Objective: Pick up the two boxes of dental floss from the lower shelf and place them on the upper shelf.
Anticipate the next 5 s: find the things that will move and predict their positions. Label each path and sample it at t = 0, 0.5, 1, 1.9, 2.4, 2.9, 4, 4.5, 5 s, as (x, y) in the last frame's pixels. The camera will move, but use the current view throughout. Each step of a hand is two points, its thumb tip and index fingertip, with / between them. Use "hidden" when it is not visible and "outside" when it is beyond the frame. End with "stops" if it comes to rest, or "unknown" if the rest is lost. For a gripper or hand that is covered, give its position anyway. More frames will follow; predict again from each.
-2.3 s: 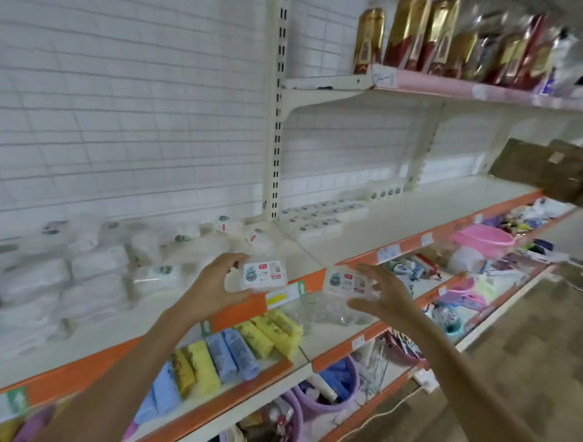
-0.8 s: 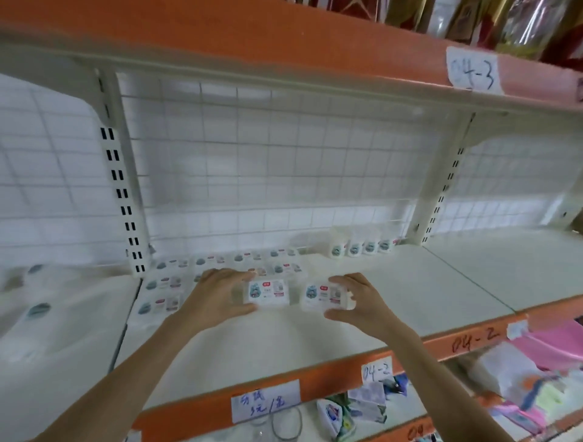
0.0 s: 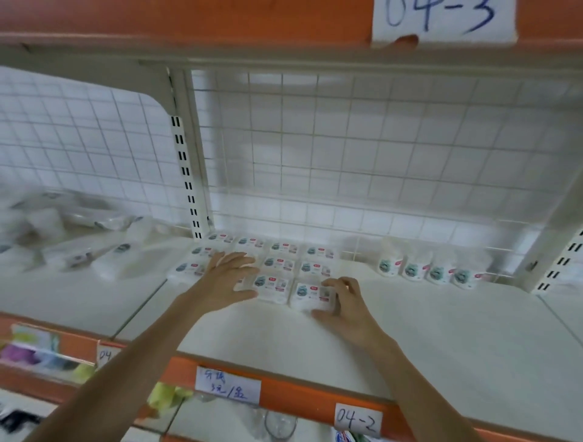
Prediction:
left hand: (260, 297)/(261, 268) (261, 292)/(258, 272) (244, 297)/(246, 270) outside outside outside outside outside outside
right hand: (314, 312)/(321, 283) (315, 307)/(319, 288) (301, 324)/(305, 303) outside outside outside outside outside outside

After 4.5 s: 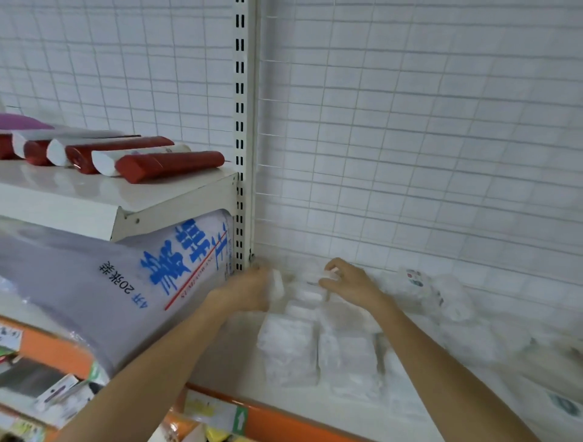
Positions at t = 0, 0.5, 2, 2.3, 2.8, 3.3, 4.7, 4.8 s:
white dental floss box: (275, 285) (314, 284) (355, 299) (365, 312) (368, 293) (551, 413) outside outside
white dental floss box: (326, 277) (379, 289) (429, 311) (432, 322) (484, 348) outside hidden hidden
left hand: (267, 301)/(269, 271) (310, 301)/(307, 269) (357, 319)/(354, 302) (349, 324)/(349, 299) (356, 313)/(363, 271) (529, 430)/(542, 366) outside outside
right hand: (319, 281)/(324, 274) (385, 276)/(379, 274) (429, 335)/(431, 300) (432, 344)/(437, 305) (483, 373)/(496, 324) outside unknown

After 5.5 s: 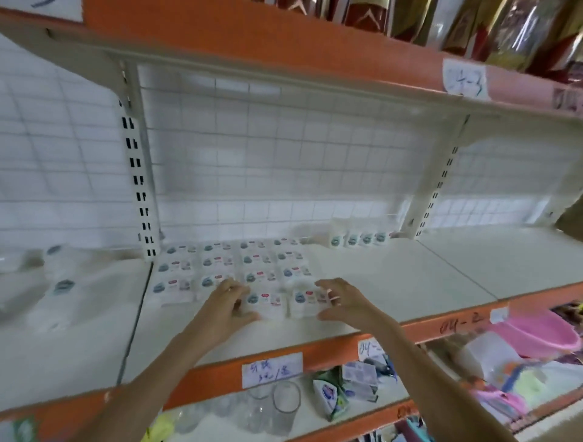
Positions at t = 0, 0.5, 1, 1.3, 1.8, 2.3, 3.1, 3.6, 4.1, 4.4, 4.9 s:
left hand: (260, 315)/(252, 288) (259, 314)/(245, 303) (259, 311)/(245, 305) (263, 316)/(248, 299) outside/(217, 411) unknown
right hand: (318, 316)/(315, 284) (313, 307)/(311, 284) (314, 306)/(311, 283) (316, 310)/(320, 283) (377, 411)/(367, 370) outside unknown

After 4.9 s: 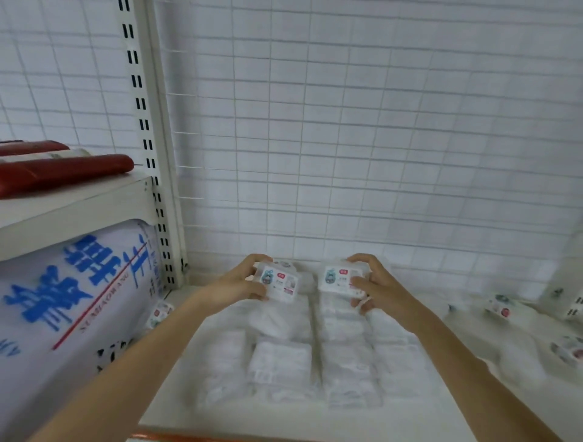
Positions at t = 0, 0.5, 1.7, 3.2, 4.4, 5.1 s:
white dental floss box: (278, 281) (274, 282) outside outside outside outside
white dental floss box: (343, 279) (368, 295) hidden outside outside outside
left hand: (270, 294)/(274, 265) (268, 300)/(265, 270) outside outside outside outside
right hand: (349, 281)/(346, 265) (368, 322)/(374, 280) unknown

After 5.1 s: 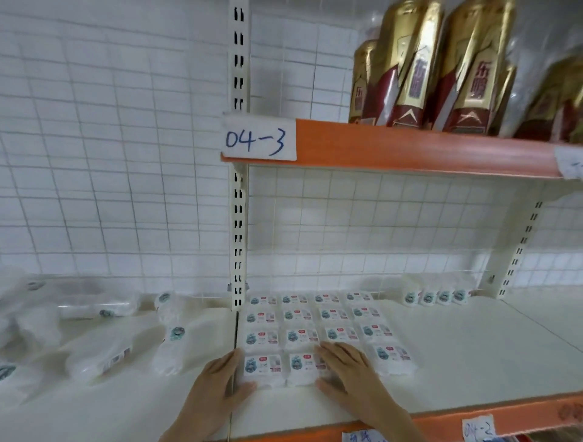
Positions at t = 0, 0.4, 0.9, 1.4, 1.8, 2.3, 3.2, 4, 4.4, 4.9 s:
left hand: (247, 384)/(235, 335) (250, 400)/(239, 341) (253, 380)/(239, 350) (252, 386)/(236, 346) outside outside outside outside outside outside
right hand: (316, 370)/(314, 361) (315, 386)/(314, 345) (316, 381)/(318, 351) (307, 389)/(317, 348) outside outside outside outside outside outside

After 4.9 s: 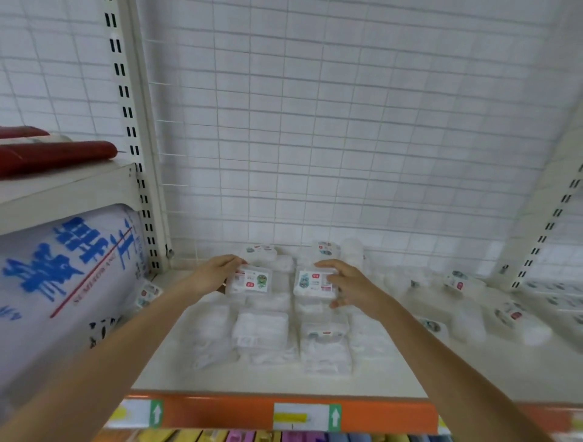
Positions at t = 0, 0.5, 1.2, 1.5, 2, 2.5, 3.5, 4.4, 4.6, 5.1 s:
white dental floss box: (251, 281) (261, 266) (458, 311) outside outside outside outside outside outside outside
white dental floss box: (315, 283) (345, 274) outside outside outside outside outside outside outside outside
left hand: (241, 262)/(249, 269) (256, 290)/(252, 257) (459, 321)/(456, 280) outside outside outside outside outside outside outside
right hand: (325, 280)/(314, 268) (345, 297)/(344, 258) outside outside outside outside outside outside outside outside

